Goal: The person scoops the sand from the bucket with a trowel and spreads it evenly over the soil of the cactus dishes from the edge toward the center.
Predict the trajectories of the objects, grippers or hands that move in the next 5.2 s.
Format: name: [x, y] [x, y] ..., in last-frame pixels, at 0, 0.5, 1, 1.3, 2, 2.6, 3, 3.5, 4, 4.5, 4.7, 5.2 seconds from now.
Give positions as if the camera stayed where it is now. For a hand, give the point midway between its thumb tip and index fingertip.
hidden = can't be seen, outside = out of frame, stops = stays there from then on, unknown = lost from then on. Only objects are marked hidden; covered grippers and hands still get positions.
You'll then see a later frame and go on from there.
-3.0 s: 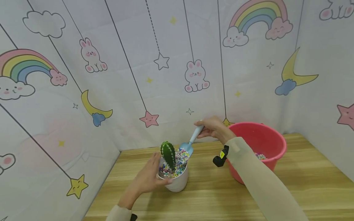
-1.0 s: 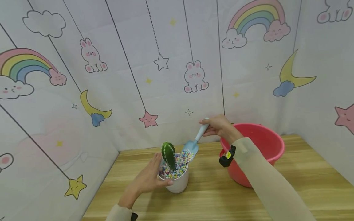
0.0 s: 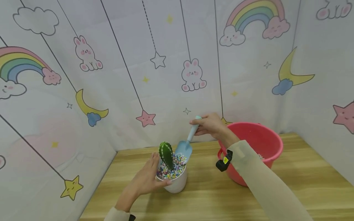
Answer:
light blue plastic trowel: [188, 142] [187, 142] [188, 141] [190, 139] [200, 131] [228, 119] [243, 119] [246, 124] [241, 131] [239, 142] [237, 144] [237, 145]
right hand: [188, 123] [185, 123] [186, 121] [189, 118] [204, 109] [235, 95] [245, 96] [238, 106] [231, 115] [230, 127] [230, 129] [227, 135]

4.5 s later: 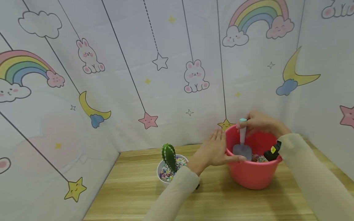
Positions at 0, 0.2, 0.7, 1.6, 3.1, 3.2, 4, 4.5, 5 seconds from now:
light blue plastic trowel: [242, 144] [241, 146] [241, 147] [246, 145] [256, 126] [256, 126] [250, 126] [243, 126] [228, 128]
right hand: [233, 129] [233, 130] [230, 136] [239, 126] [261, 110] [262, 110] [256, 109] [247, 110] [232, 111]

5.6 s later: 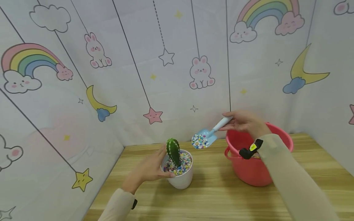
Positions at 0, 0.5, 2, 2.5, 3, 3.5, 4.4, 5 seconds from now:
light blue plastic trowel: [211, 133] [203, 136] [199, 142] [200, 142] [199, 141] [200, 141] [202, 140] [201, 138]
left hand: [170, 158] [171, 161] [176, 162] [175, 163] [175, 162] [174, 164] [177, 164] [178, 163]
right hand: [217, 116] [209, 118] [203, 122] [203, 122] [200, 121] [201, 121] [203, 121] [200, 120]

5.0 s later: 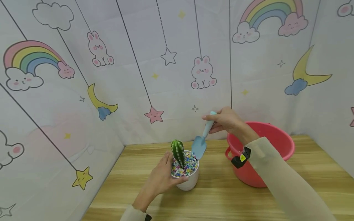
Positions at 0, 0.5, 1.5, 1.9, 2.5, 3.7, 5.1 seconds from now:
light blue plastic trowel: [202, 138] [204, 137] [244, 119] [258, 121] [252, 132] [247, 145] [245, 146]
left hand: [178, 163] [177, 162] [197, 141] [226, 146] [234, 140] unknown
right hand: [201, 120] [203, 117] [249, 97] [257, 101] [244, 116] [237, 133] [235, 134]

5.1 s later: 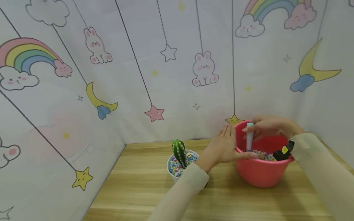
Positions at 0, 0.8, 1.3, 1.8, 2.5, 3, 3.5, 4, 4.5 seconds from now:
light blue plastic trowel: [249, 145] [255, 145] [260, 141] [264, 133] [264, 125] [262, 124] [258, 122] [247, 123] [230, 126]
right hand: [238, 133] [245, 129] [254, 121] [265, 116] [268, 109] [266, 108] [264, 106] [251, 105] [234, 109]

